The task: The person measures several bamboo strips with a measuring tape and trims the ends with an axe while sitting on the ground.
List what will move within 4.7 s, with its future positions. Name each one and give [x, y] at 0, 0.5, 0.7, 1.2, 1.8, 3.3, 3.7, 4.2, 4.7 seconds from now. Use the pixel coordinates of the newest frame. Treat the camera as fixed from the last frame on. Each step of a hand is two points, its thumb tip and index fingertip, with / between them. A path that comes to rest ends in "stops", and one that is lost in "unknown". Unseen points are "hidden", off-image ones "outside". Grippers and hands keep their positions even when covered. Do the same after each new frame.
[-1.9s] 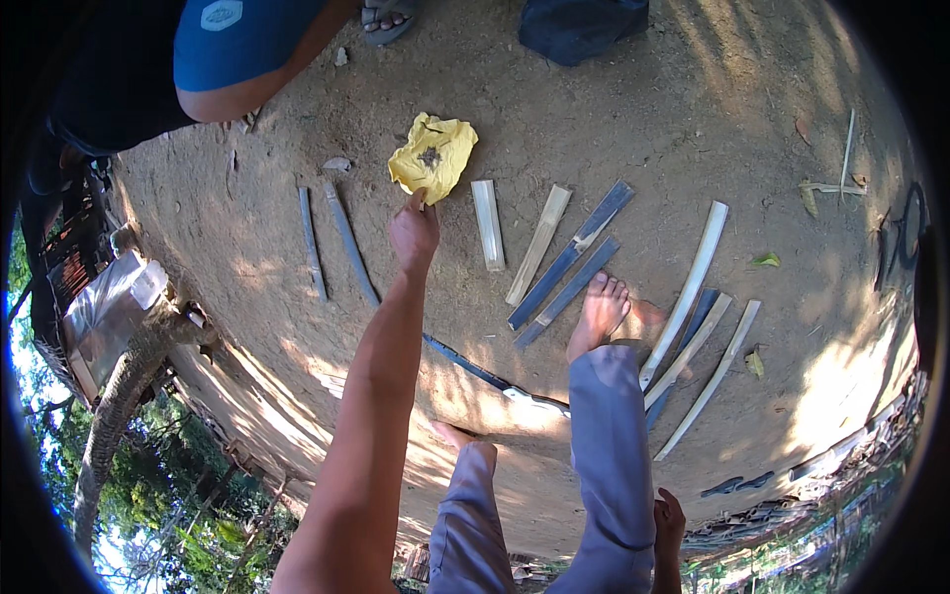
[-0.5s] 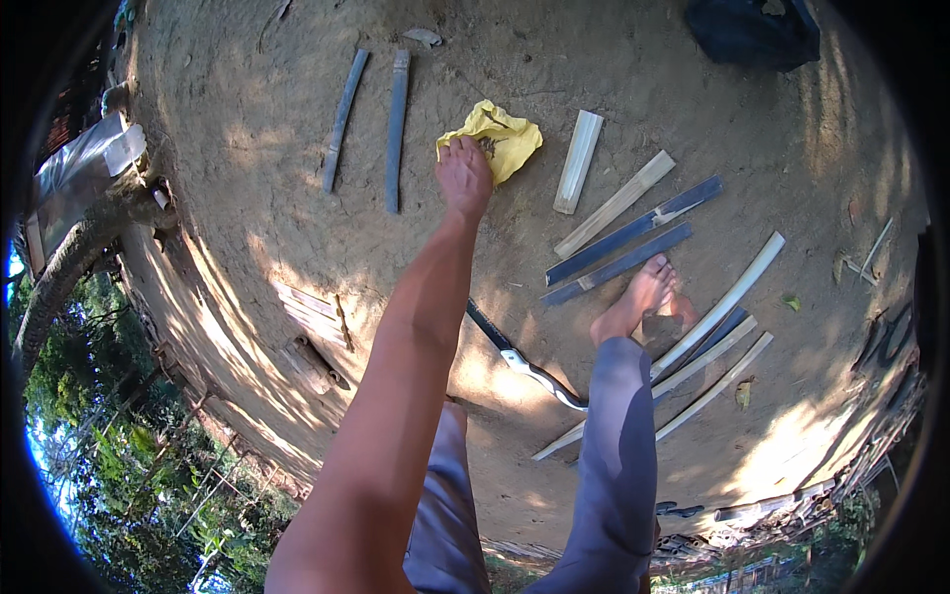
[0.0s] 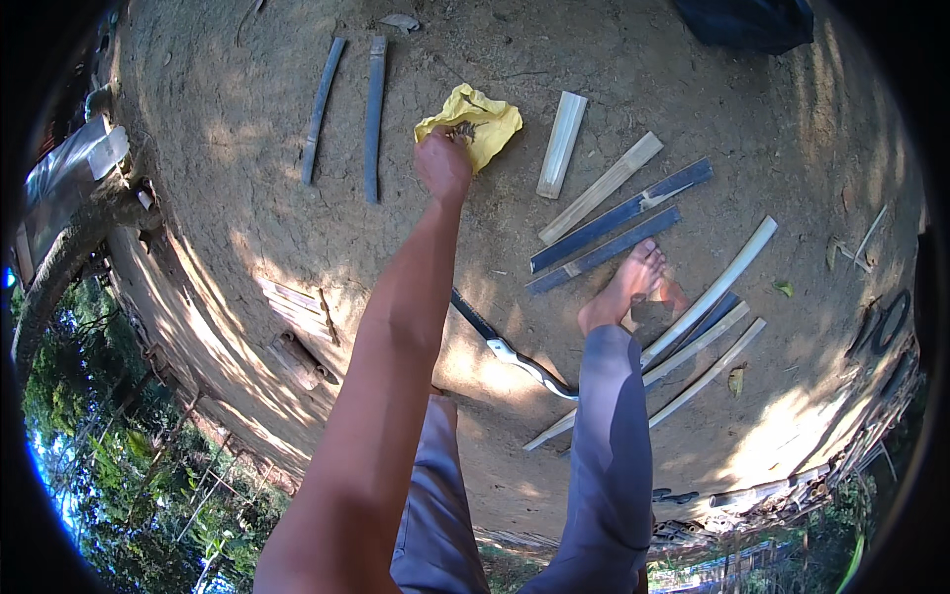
left hand: [460, 139]/[451, 137] [454, 137]/[449, 134] [454, 137]/[449, 134] [464, 136]/[459, 135] [459, 366]/[474, 357] [265, 530]/[273, 539] [356, 587]/[365, 591] outside outside
right hand: [631, 260]/[643, 259] [649, 247]/[653, 249] [643, 248]/[655, 249] [639, 268]/[659, 246] [628, 492]/[642, 469] [260, 557]/[264, 553] outside outside outside/[613, 593]

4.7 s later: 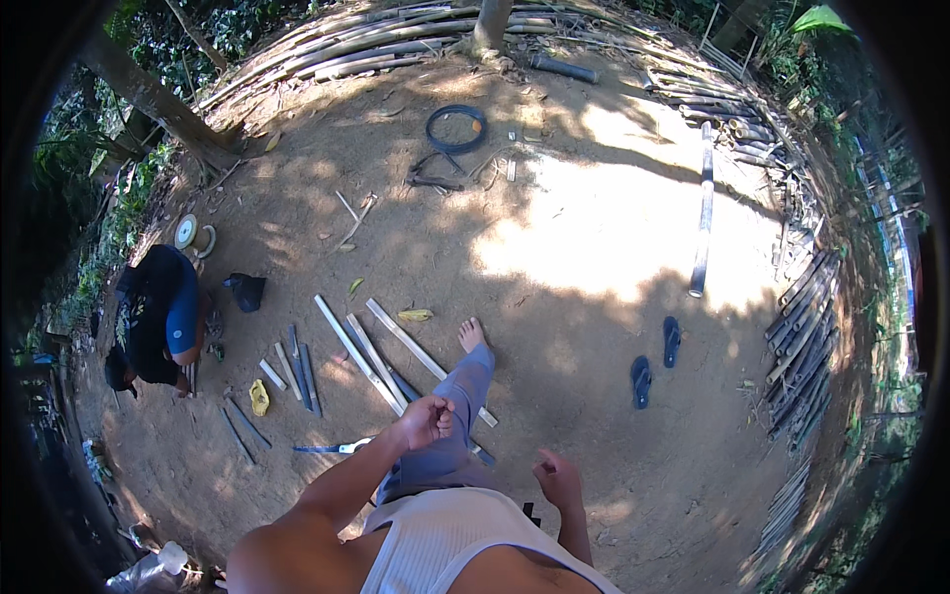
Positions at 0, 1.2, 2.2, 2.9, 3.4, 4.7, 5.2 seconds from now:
axe with dark handle: [432, 181] [429, 175] [506, 293] [441, 487] [334, 516] [298, 519] [298, 519]
left hand: [445, 403]/[448, 408] [577, 300]/[583, 303] [627, 433]/[626, 428] [557, 569]/[569, 569] outside [326, 516]/[318, 509] [316, 519]/[317, 518]
right hand: [533, 470]/[542, 455] [452, 188]/[447, 177] [513, 298]/[504, 287] [462, 475]/[453, 469] [349, 510]/[346, 502] [319, 518]/[319, 516] [313, 519]/[313, 517]

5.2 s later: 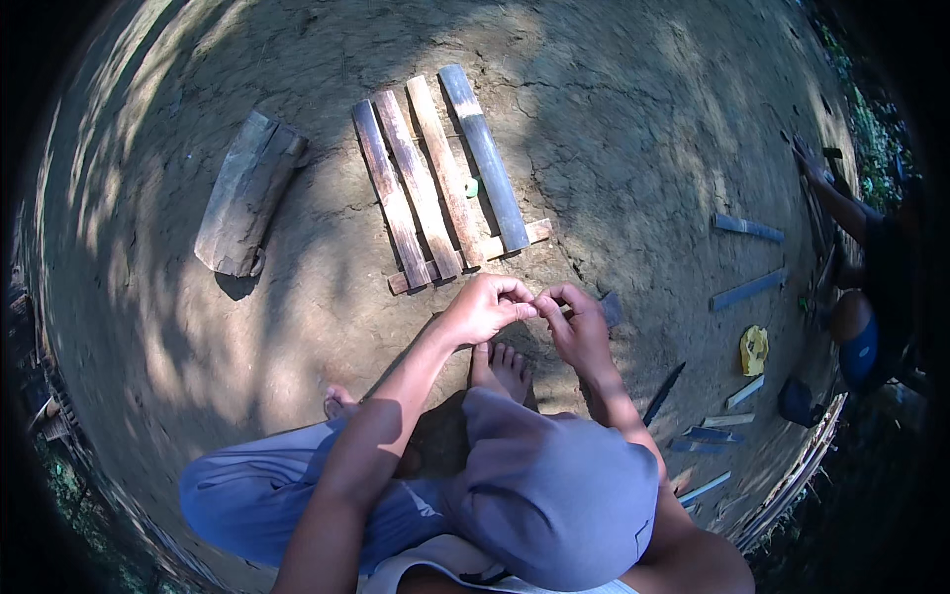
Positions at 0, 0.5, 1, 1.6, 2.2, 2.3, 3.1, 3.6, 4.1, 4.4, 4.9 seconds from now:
axe with dark handle: [609, 315] [609, 315] [609, 315] [609, 315] [609, 315] [609, 315] [609, 315] [609, 315] [589, 326] [548, 258] [549, 263]
left hand: [535, 311]/[533, 306] [510, 229]/[507, 226] [512, 233]/[509, 228] [509, 235]/[506, 231] [512, 236]/[509, 231] [510, 238]/[508, 231] [511, 239]/[508, 232] stops
right hand: [540, 299]/[542, 297] [519, 247]/[529, 240] [517, 248]/[527, 241] [519, 248]/[529, 241] [517, 247]/[526, 240] [518, 247]/[527, 239] [516, 248]/[527, 241] [569, 323]/[589, 300] [566, 357]/[576, 349] [544, 291]/[563, 258] [553, 289]/[561, 255]

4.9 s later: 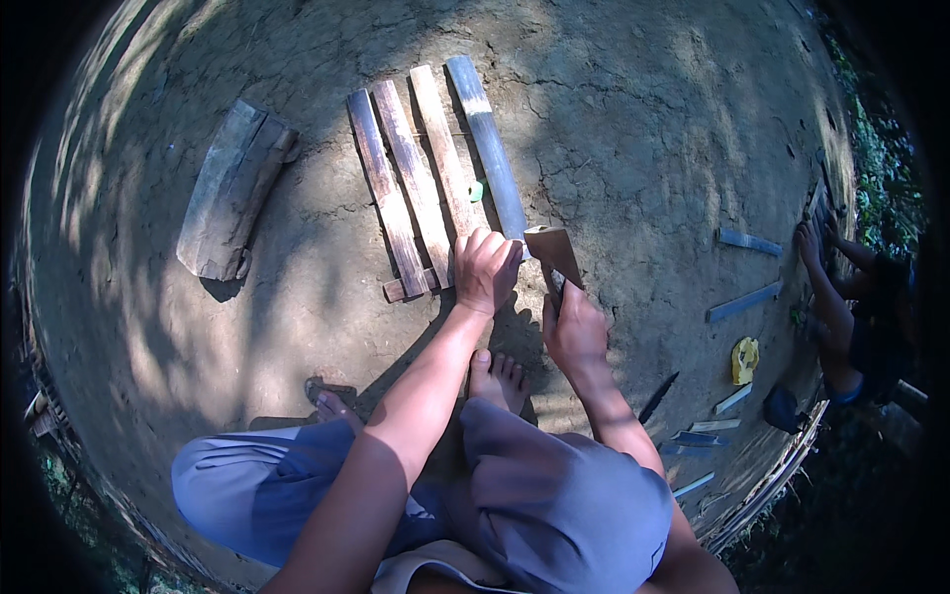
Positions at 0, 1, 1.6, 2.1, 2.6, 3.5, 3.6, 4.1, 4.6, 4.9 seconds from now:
axe with dark handle: [558, 282] [567, 290] [572, 272] [578, 282] [553, 276] [548, 271] [564, 281] [571, 346] [569, 338] [569, 338]
left hand: [519, 247]/[513, 245] [514, 210]/[514, 173] [516, 211]/[514, 171] [518, 211]/[514, 171] [519, 210]/[516, 170] [514, 209]/[511, 169] [515, 210]/[510, 169] [493, 196]/[496, 147] [448, 203]/[451, 200] [626, 266]/[615, 257]
right hand: [555, 299]/[565, 265] [549, 316]/[569, 288] [559, 293]/[576, 269] [555, 298]/[574, 277] [551, 303]/[566, 277] [543, 295]/[558, 280] [543, 296]/[558, 279] [596, 392]/[606, 384] [652, 412]/[661, 409] [738, 331]/[744, 328]

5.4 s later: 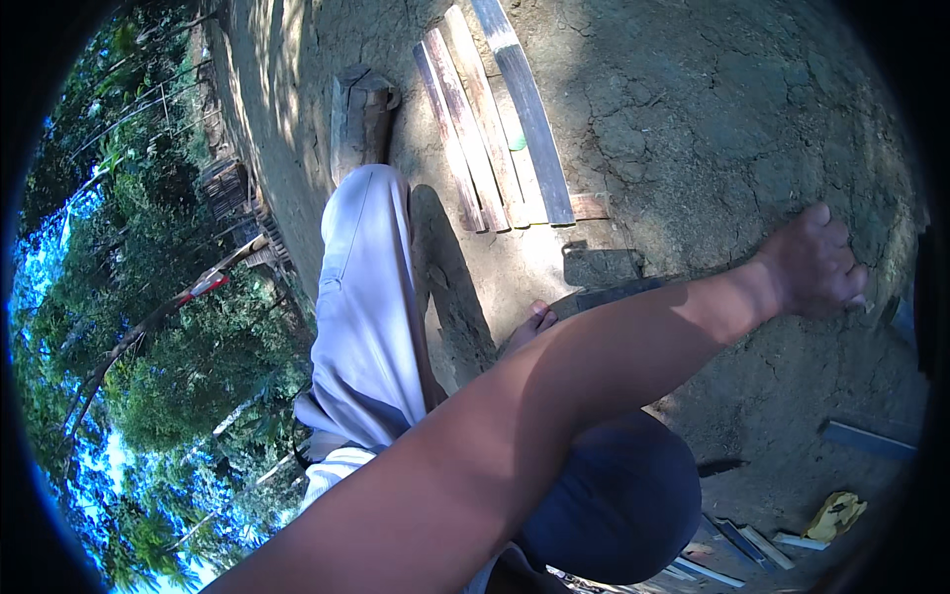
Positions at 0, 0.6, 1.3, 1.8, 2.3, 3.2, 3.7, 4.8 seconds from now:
green tape measure: hidden hidden [637, 315] [514, 275] [569, 216] stops
left hand: [851, 301]/[830, 280] [854, 308]/[836, 300] [563, 314]/[585, 323] [495, 248]/[502, 248] [471, 201]/[479, 203] [493, 207]/[500, 209] stops

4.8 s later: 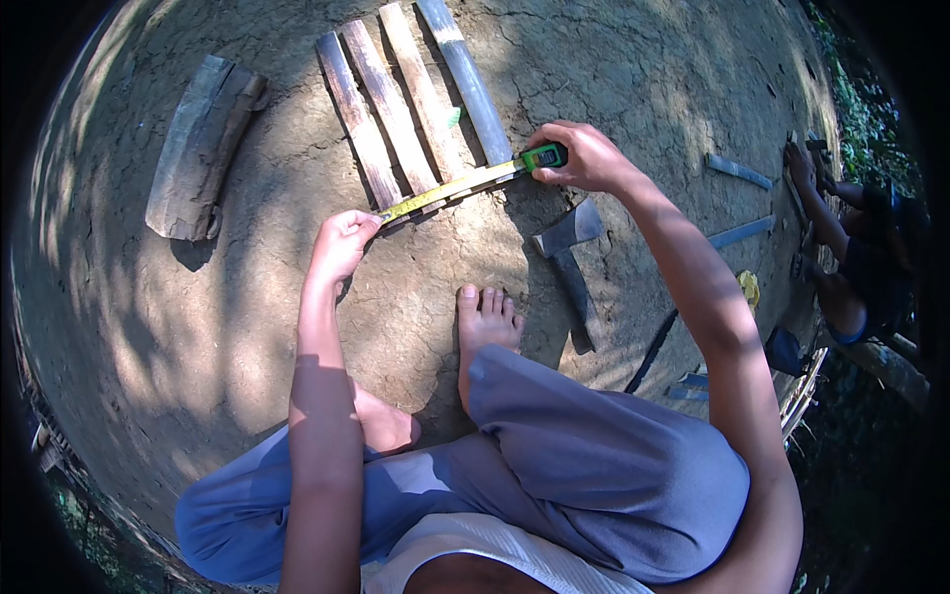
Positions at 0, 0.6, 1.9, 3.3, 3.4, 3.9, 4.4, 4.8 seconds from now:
right hand: [539, 174]/[536, 145] [537, 174]/[536, 146] [544, 180]/[531, 142] [426, 238]/[403, 216] stops

